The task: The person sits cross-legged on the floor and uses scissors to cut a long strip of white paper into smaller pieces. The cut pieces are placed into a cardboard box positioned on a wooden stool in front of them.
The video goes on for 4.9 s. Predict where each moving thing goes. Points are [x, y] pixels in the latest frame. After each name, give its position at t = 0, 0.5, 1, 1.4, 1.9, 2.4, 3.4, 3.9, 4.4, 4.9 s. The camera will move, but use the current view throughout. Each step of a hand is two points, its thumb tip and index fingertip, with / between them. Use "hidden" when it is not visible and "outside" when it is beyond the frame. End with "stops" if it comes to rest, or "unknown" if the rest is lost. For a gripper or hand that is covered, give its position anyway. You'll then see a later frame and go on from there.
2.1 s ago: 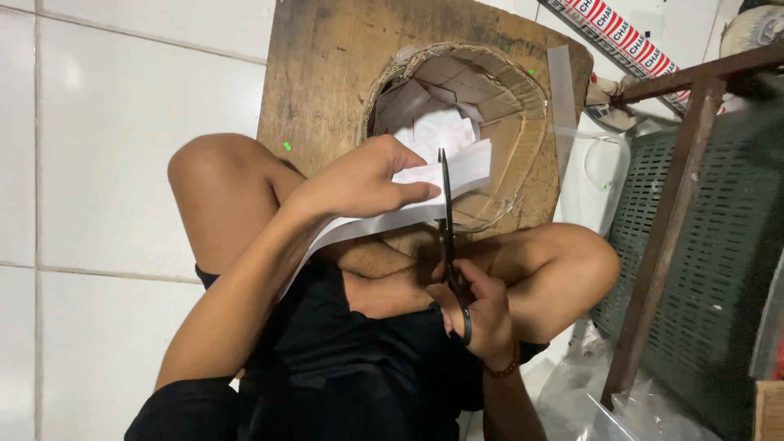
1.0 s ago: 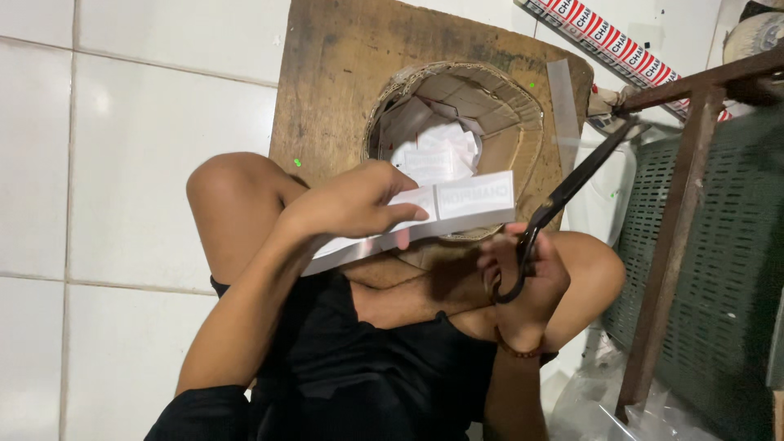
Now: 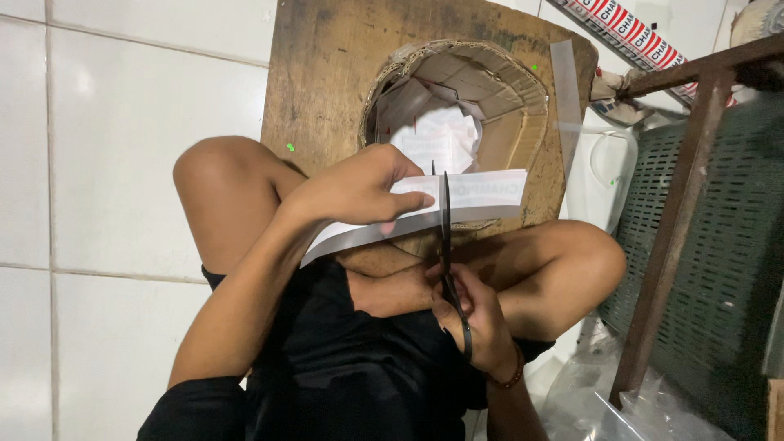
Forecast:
black metal scissors: [446, 255] [449, 255] [447, 255] [464, 234] [565, 192] [566, 185] [583, 200] [583, 199] [542, 186] [583, 198]
short white paper label strip: [414, 207] [409, 206] [373, 225] [377, 238] [434, 226] [438, 223] [439, 231] [432, 237] [421, 243] [396, 242]
left hand: [431, 210]/[406, 223] [432, 211]/[401, 224] [433, 210]/[390, 216] [442, 227]/[401, 235] [421, 238]/[412, 245] [415, 230]/[417, 235] [379, 234]/[377, 219] [366, 229]/[362, 223] [363, 232]/[359, 228] [363, 237]/[355, 231]
right hand: [432, 302]/[430, 286] [432, 302]/[436, 297] [431, 302]/[436, 298] [442, 283]/[445, 279] [499, 226]/[518, 226] [511, 225]/[523, 218] [512, 234]/[538, 230] [504, 238]/[527, 233] [475, 239]/[501, 225] [497, 250]/[536, 226]

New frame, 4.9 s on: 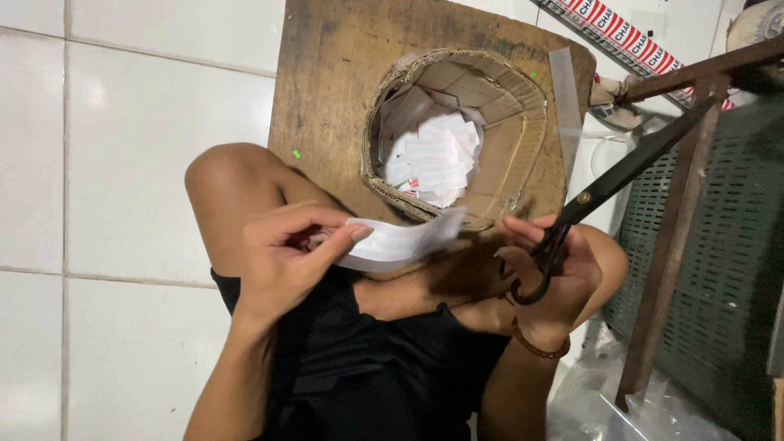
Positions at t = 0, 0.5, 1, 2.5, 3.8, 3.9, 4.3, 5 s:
black metal scissors: [583, 200] [465, 197] [469, 186] [445, 271] [454, 268] [453, 268] [455, 268] [520, 263]
short white paper label strip: [402, 244] [405, 257] [414, 254] [452, 195] [420, 211] [417, 211] [416, 212] [449, 158]
left hand: [370, 239]/[362, 234] [368, 236]/[364, 236] [385, 284]/[387, 213] [424, 201]/[414, 190] [438, 216]/[424, 202] [436, 216]/[422, 201] [435, 214]/[424, 200] [435, 158]/[425, 132]
right hand: [501, 252]/[538, 228] [440, 266]/[453, 228] [442, 257]/[453, 227] [441, 340]/[421, 297] [427, 318]/[434, 303] [427, 320]/[434, 300] [428, 315]/[436, 304] [486, 293]/[490, 291]

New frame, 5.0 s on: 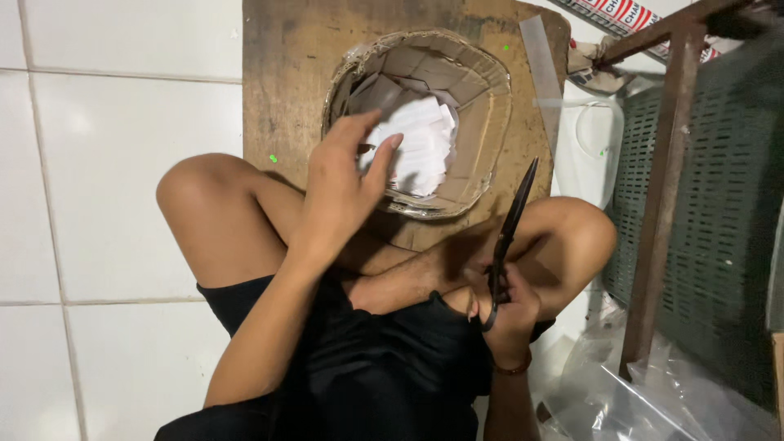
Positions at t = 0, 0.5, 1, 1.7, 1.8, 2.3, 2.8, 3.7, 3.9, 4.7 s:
black metal scissors: [503, 243] [430, 333] [426, 345] stops
bunch of long white paper label strips: hidden hidden hidden hidden hidden [519, 408] [580, 360] [162, 425] outside [279, 318]
left hand: [395, 146]/[383, 121] [413, 178]/[394, 189] [415, 180]/[400, 194] [416, 181]/[398, 195] [416, 181]/[398, 194] [417, 183]/[400, 193] [488, 278]/[484, 286] unknown
right hand: [471, 276]/[475, 274] [464, 386]/[460, 348] [528, 348]/[543, 335] [506, 364]/[537, 350] [507, 370]/[532, 361] [544, 369]/[551, 383] [624, 359]/[607, 355] outside/[225, 432] outside [334, 278]/[342, 253]

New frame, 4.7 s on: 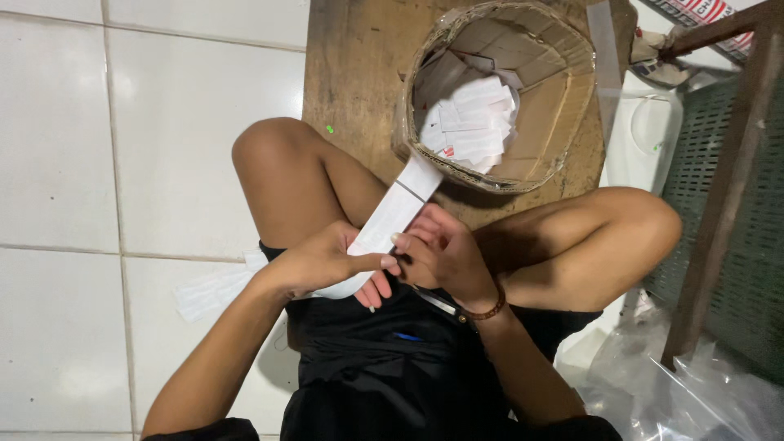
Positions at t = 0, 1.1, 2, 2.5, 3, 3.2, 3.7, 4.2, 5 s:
black metal scissors: [458, 314] [456, 257] [446, 256] [431, 255] stops
bunch of long white paper label strips: [343, 277] [323, 273] [324, 276] [305, 277] [315, 309] [317, 307] [338, 272] [335, 265] [338, 277]
left hand: [400, 273]/[396, 284] [364, 232]/[377, 251] [364, 231]/[376, 248] [332, 213]/[330, 205] [343, 282]/[333, 258] [342, 276]/[335, 267] [372, 248]/[371, 230] [378, 243]/[376, 223] [361, 270]/[370, 265]
right hand: [396, 244]/[401, 222] [451, 260]/[467, 249] [398, 218]/[396, 217] [401, 308]/[411, 306] [387, 389]/[390, 379] [383, 383]/[385, 375] [394, 268]/[397, 252] [414, 232]/[420, 229] [432, 221]/[440, 214]

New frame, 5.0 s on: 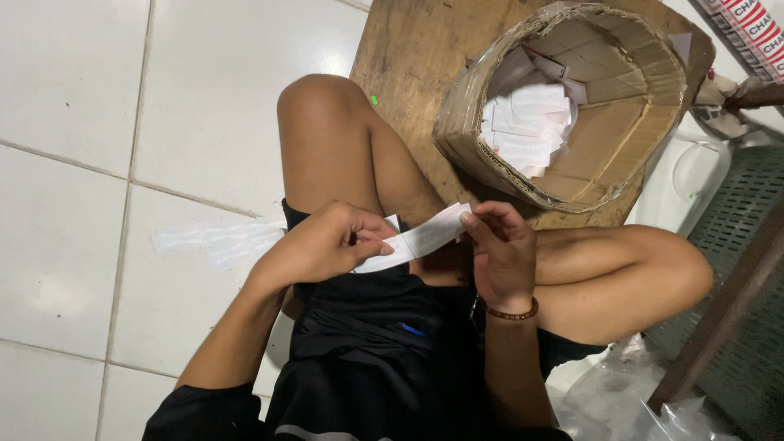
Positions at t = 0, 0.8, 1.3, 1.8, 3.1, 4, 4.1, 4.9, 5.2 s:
bunch of long white paper label strips: [361, 258] [361, 241] [338, 244] [333, 244] [375, 234] [387, 255] [381, 258] [395, 265] [389, 257]
left hand: [391, 258]/[400, 254] [385, 265]/[393, 234] unknown
right hand: [467, 222]/[476, 217] [474, 206]/[471, 211] [466, 206]/[460, 206] [458, 208]/[453, 208] [469, 223]/[466, 216] [529, 199]/[544, 192] [531, 196]/[550, 191] [557, 193]/[565, 187] [563, 221]/[578, 204]

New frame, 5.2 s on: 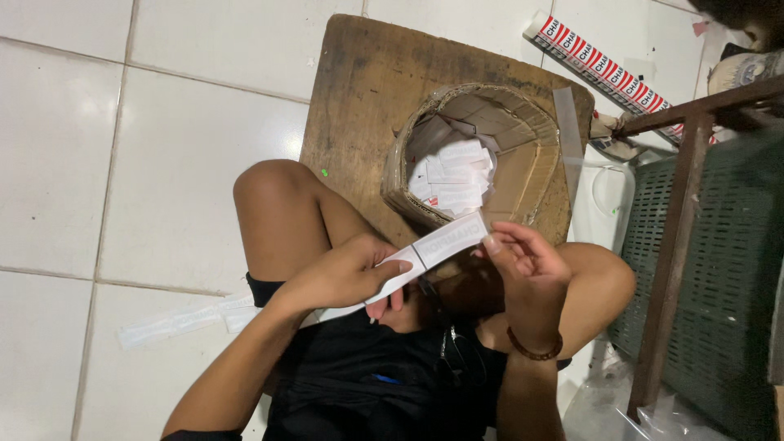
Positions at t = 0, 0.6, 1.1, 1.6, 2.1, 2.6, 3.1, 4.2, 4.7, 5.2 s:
black metal scissors: [445, 323] [445, 323] [445, 323] [442, 317] [446, 324] [495, 293] [488, 241] [488, 235] [490, 232] [530, 154]
bunch of long white paper label strips: [343, 304] [358, 306] [363, 307] [367, 250] [380, 222] [387, 212] [386, 214] [381, 214] [375, 214] [382, 217]
left hand: [407, 277]/[404, 313] [432, 285]/[421, 317] [434, 295]/[422, 324] [459, 213]/[442, 244] [472, 184]/[458, 209] [473, 187]/[445, 219] [471, 201]/[468, 221] [471, 198]/[464, 221] [469, 202]/[462, 224] [471, 213]/[451, 239]
right hand: [487, 246]/[497, 230] [517, 288]/[492, 268] [515, 246]/[499, 244] [446, 366]/[454, 358] [452, 374]/[453, 337] [512, 363]/[476, 320] [483, 299]/[470, 266] [478, 283]/[476, 273] [477, 278]/[482, 274] [484, 206]/[505, 198]

